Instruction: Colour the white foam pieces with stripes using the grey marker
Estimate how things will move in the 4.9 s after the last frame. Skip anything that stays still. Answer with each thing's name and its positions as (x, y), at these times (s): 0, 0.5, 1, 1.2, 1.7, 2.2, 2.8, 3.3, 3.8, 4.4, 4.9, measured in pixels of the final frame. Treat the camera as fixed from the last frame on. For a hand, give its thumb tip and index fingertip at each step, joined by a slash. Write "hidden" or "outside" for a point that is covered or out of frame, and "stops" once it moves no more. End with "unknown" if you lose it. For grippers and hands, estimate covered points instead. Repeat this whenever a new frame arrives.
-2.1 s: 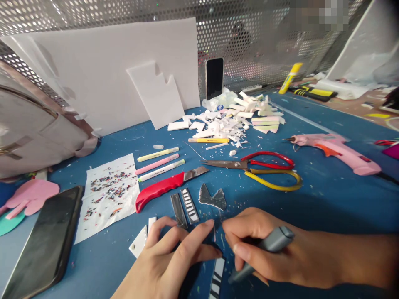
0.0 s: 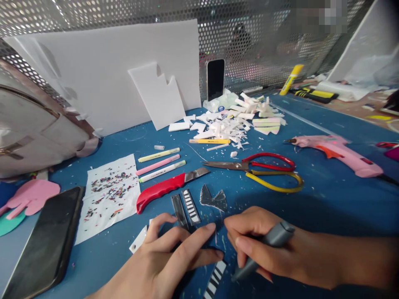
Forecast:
grey marker: (263, 251) (264, 244) (259, 243) (259, 244) (260, 242) (260, 239) (259, 236) (268, 225) (277, 213) (278, 213) (275, 213)
striped white foam strip: (214, 280) (207, 278) (208, 277) (209, 278) (209, 279) (209, 278) (209, 279) (207, 282) (207, 282) (170, 218) (170, 218)
left hand: outside/(212, 228) outside/(207, 222) (200, 290)/(210, 258) (203, 280)/(214, 258) outside/(215, 259) (208, 295)/(214, 258) (202, 273)/(215, 258) outside/(215, 254) outside/(224, 246) (184, 242)/(165, 186) (161, 234)/(170, 203)
right hand: (227, 244)/(250, 266) (229, 235)/(248, 257) (229, 233)/(241, 251) (229, 232)/(242, 251) (226, 237)/(244, 251) (225, 231)/(242, 250) (225, 226)/(242, 250) (244, 203)/(250, 236) (254, 189)/(255, 222) (252, 189)/(256, 219) (250, 191)/(252, 217)

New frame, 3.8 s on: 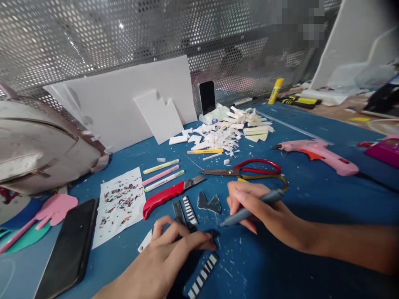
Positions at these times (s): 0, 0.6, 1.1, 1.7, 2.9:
striped white foam strip: (203, 276) (172, 221) (171, 219) (164, 221) (159, 211)
left hand: outside/(213, 238) (184, 241)/(166, 193) (164, 232)/(170, 206) (166, 239)/(169, 202) (155, 226)/(156, 179)
right hand: (233, 190)/(238, 218) (231, 190)/(239, 216) (230, 192)/(236, 214) (227, 188)/(232, 208) (229, 191)/(235, 211)

